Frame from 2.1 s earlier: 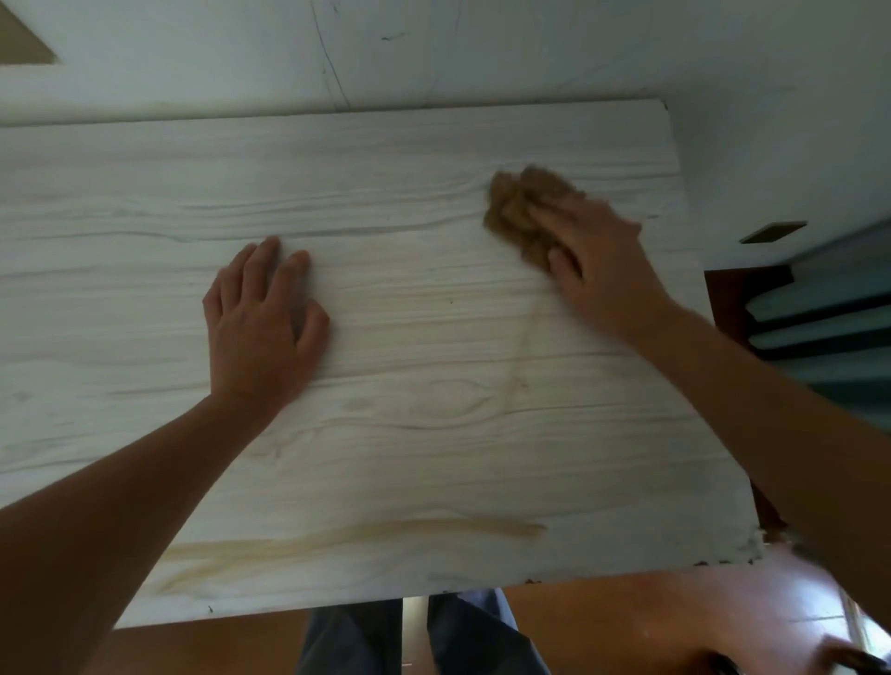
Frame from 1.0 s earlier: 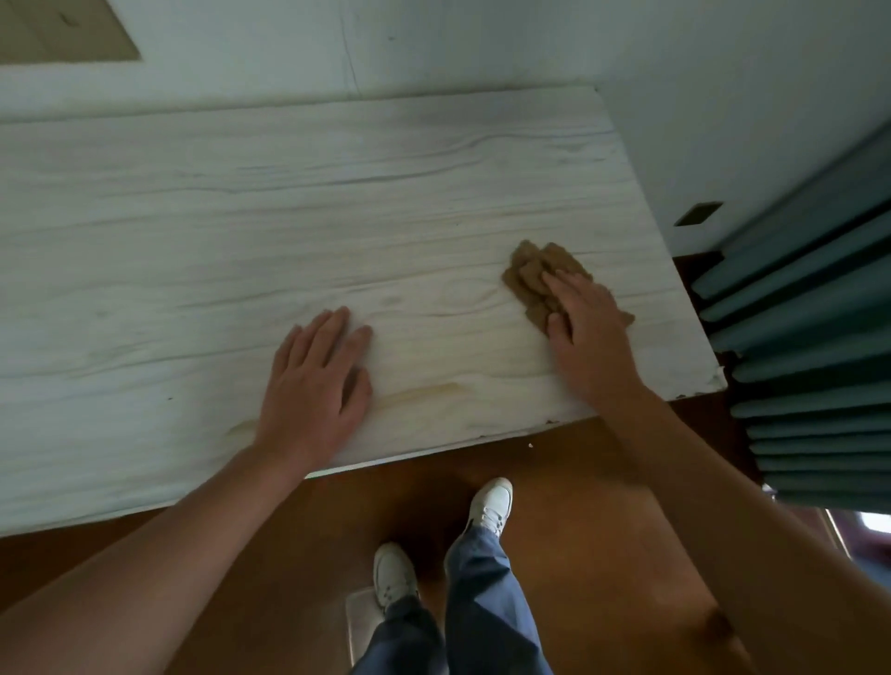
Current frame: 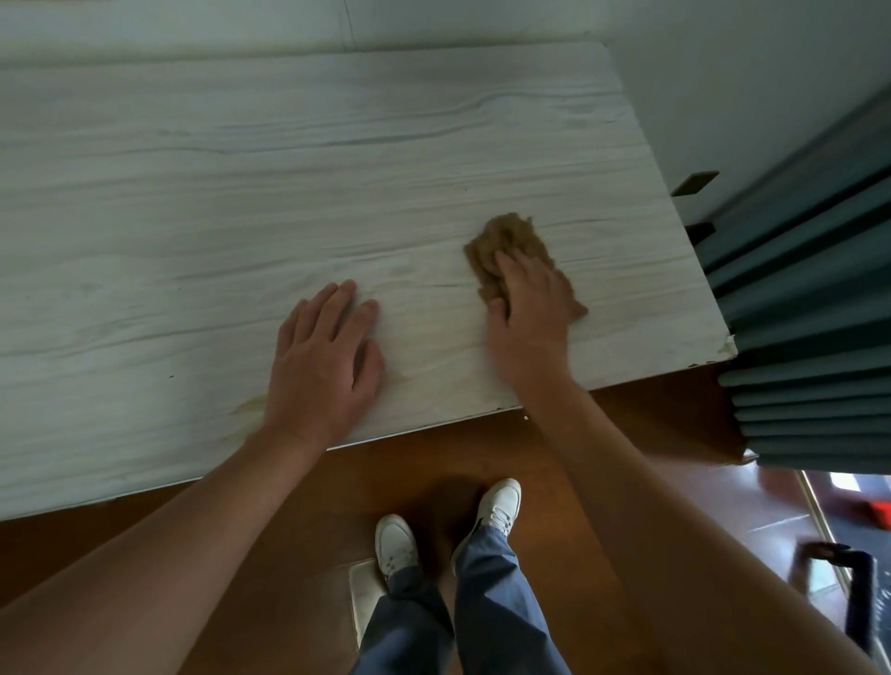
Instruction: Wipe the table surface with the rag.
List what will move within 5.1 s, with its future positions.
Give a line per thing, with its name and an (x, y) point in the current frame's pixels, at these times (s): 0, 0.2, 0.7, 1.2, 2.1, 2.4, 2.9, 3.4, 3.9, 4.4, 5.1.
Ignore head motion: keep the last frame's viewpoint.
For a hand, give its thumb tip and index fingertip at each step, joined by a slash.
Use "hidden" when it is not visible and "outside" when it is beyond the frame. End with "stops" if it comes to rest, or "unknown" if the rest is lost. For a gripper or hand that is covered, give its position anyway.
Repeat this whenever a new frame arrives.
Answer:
brown rag: (515, 264) (435, 316) (298, 370) (364, 342) (382, 328) (188, 378) (513, 339) (632, 308) (624, 211) (586, 53) (611, 113)
left hand: (369, 342)/(366, 307) (369, 338)/(366, 306) (117, 403)/(109, 358) (116, 407)/(104, 360) (116, 410)/(106, 360) (121, 404)/(105, 356) (245, 392)/(227, 351) (503, 315)/(467, 274) (524, 217)/(497, 189) (518, 200)/(501, 165) (518, 199)/(502, 165)
right hand: (498, 300)/(505, 255) (438, 361)/(427, 312) (318, 422)/(284, 372) (381, 383)/(356, 336) (383, 362)/(382, 318) (201, 434)/(173, 390) (531, 376)/(503, 338) (650, 353)/(645, 299) (640, 228)/(630, 195) (608, 63)/(591, 46) (638, 142)/(619, 116)

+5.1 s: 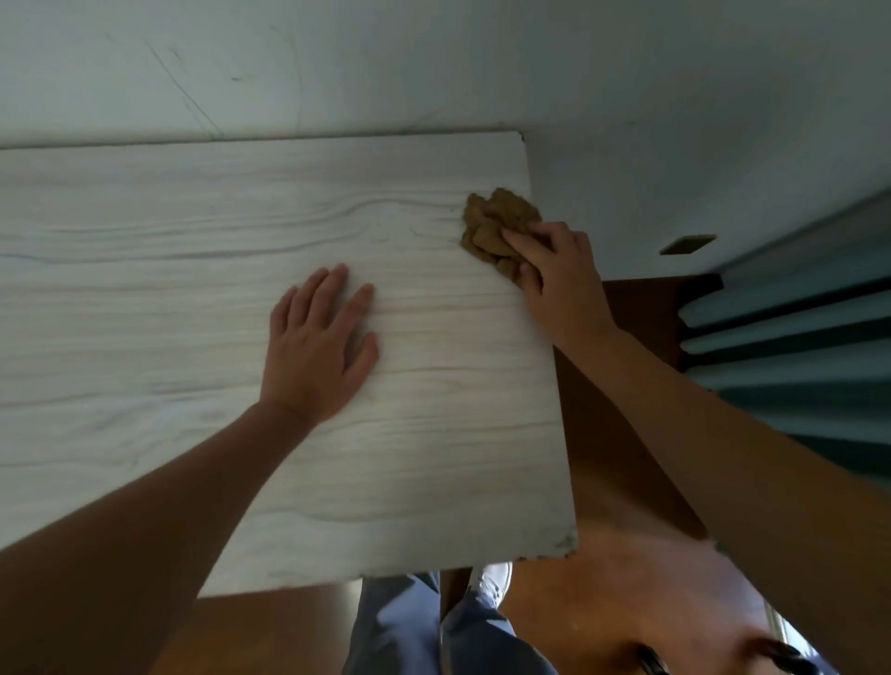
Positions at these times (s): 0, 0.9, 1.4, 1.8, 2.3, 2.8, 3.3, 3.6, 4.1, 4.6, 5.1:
brown rag: (501, 231) (532, 507) (530, 502) (443, 510) (331, 517) (91, 542) outside outside outside outside outside
left hand: (367, 333)/(361, 287) (289, 552)/(275, 499) (50, 557)/(57, 497) (30, 559)/(38, 498) outside outside outside outside outside outside outside
right hand: (529, 268)/(512, 234) (554, 563)/(544, 513) (538, 558)/(545, 510) (445, 569)/(454, 518) (336, 577)/(340, 529) (92, 604)/(107, 547) outside outside outside outside outside

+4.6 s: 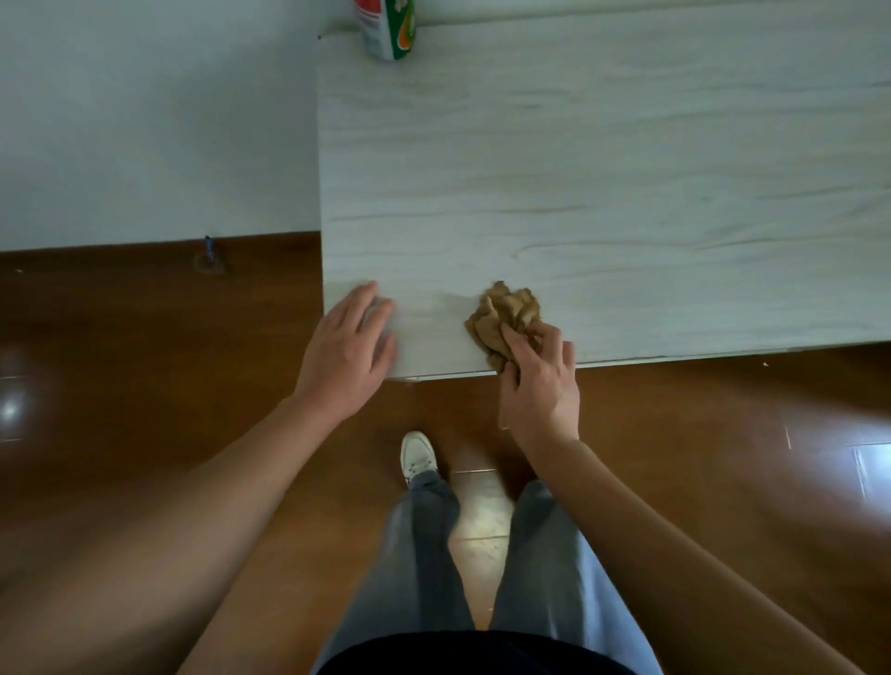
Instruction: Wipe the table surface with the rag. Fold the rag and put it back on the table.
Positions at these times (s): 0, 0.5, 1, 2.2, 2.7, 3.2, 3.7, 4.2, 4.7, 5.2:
brown rag: (504, 322) (421, 306) (378, 187) (401, 325) (459, 220) (387, 238) (472, 389) (556, 445) (576, 341) (510, 190)
left hand: (391, 338)/(386, 306) (376, 330)/(365, 294) (379, 321)/(359, 286) (366, 367)/(356, 343) (385, 364)/(370, 339) (389, 365)/(369, 339) (392, 365)/(368, 340) (397, 393)/(384, 371) (508, 319)/(503, 321) (552, 211)/(500, 192)
right hand: (514, 364)/(509, 328) (445, 331)/(434, 301) (403, 199)/(386, 178) (426, 351)/(409, 325) (482, 223)/(464, 196) (412, 250)/(398, 225) (494, 387)/(473, 362) (562, 424)/(547, 404) (581, 309)/(579, 289) (532, 175)/(516, 177)

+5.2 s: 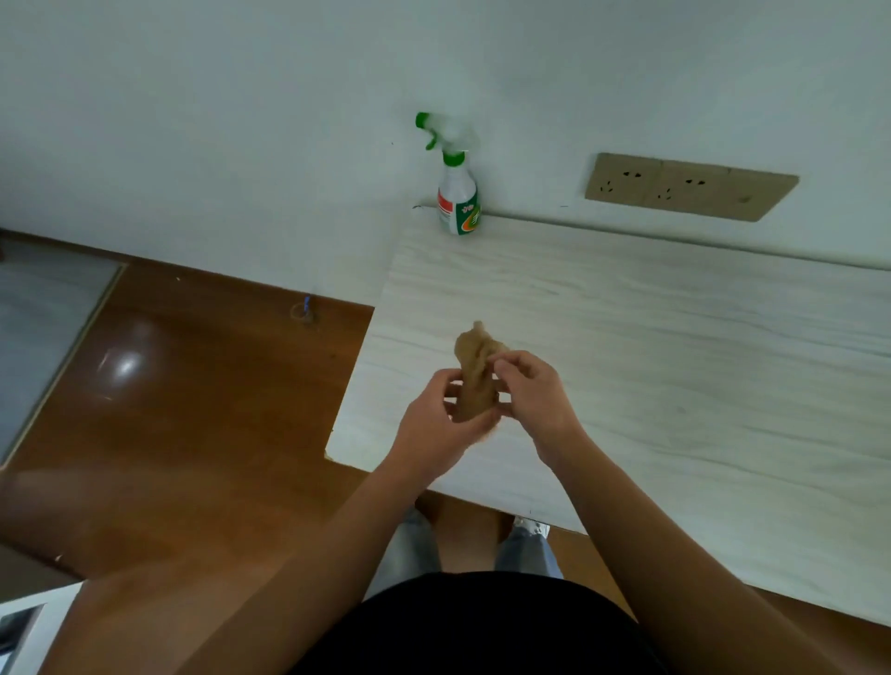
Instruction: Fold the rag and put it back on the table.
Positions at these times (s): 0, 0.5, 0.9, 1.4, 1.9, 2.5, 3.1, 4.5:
brown rag: (477, 373) (435, 349) (423, 329) (462, 238) (461, 355) (413, 327) (425, 335) (518, 247)
left hand: (497, 401)/(471, 371) (424, 353)/(418, 337) (425, 366)/(415, 333) (405, 241)/(410, 232) (443, 401)/(444, 388) (377, 339)/(383, 339) (434, 307)/(443, 283) (472, 216)/(444, 185)
right hand: (499, 366)/(488, 363) (456, 355)/(455, 358) (445, 314)/(446, 323) (533, 225)/(529, 228) (541, 389)/(540, 393) (437, 323)/(433, 318) (481, 335)/(483, 327) (526, 288)/(531, 259)

